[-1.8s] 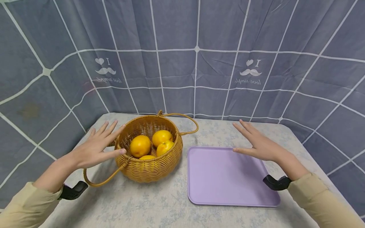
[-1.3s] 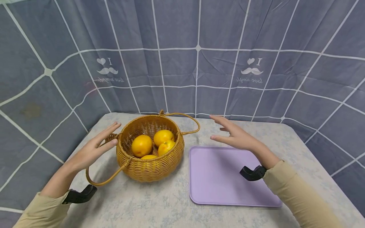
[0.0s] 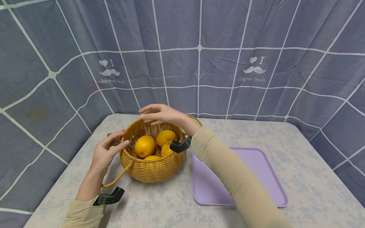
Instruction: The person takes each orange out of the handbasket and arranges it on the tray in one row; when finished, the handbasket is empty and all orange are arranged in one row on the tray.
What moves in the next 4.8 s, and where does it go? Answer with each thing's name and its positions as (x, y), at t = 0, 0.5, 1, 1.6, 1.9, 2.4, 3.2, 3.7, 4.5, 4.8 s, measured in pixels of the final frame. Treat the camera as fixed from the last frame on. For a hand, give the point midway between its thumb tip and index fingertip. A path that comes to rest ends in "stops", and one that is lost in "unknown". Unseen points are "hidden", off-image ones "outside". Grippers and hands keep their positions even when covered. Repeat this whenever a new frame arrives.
orange: (145, 146) (145, 146) (145, 146) (145, 146) (145, 146) (147, 147) (144, 145) (144, 144) (159, 124) (173, 125)
right hand: (138, 115) (135, 121) (137, 132) (137, 138) (138, 140) (141, 142) (138, 140) (137, 141) (156, 119) (170, 121)

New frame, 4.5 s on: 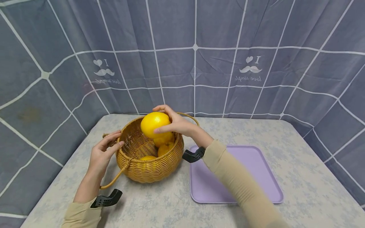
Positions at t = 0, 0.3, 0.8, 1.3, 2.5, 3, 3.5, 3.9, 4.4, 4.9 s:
orange: (156, 125) (170, 126) (191, 139) (201, 149) (198, 164) (198, 165) stops
right hand: (152, 120) (167, 122) (186, 133) (195, 145) (192, 156) (193, 156) (193, 154) (195, 140) (175, 122) (154, 118)

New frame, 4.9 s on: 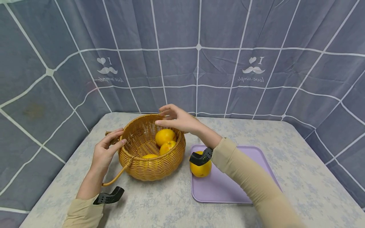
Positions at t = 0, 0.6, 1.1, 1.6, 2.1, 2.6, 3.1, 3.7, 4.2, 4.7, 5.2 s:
orange: (165, 137) (165, 137) (165, 137) (165, 137) (165, 137) (165, 137) (160, 141) (151, 146) (150, 146) (150, 146) (148, 143)
right hand: (157, 117) (144, 127) (143, 130) (139, 127) (142, 129) (144, 135) (148, 137) (149, 142) (147, 142) (147, 144) (145, 140)

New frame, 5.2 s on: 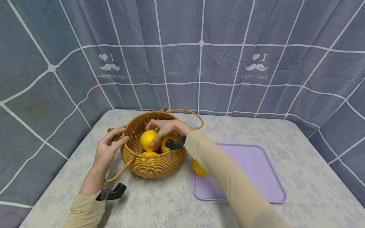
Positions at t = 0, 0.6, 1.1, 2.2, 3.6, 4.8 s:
orange: (150, 141) (148, 138) (148, 138) (158, 127) (221, 137) (225, 158)
right hand: (146, 138) (143, 135) (143, 135) (152, 124) (214, 133) (223, 147)

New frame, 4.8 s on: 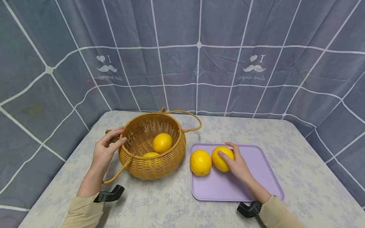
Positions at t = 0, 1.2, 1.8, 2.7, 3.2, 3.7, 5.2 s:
right hand: (221, 148) (222, 152) (221, 153) (215, 125) (184, 103) (152, 105) (141, 132)

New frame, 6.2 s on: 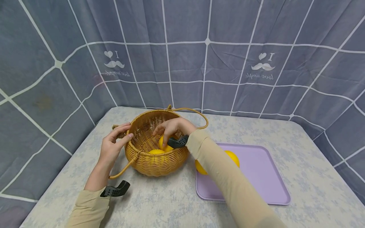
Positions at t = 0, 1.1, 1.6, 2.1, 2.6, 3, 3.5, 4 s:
orange: (167, 142) (162, 140) (156, 137) (152, 132) (163, 123) (180, 117) (209, 118) (236, 132)
right hand: (155, 141) (151, 138) (147, 135) (144, 126) (158, 112) (178, 103) (209, 104) (236, 119)

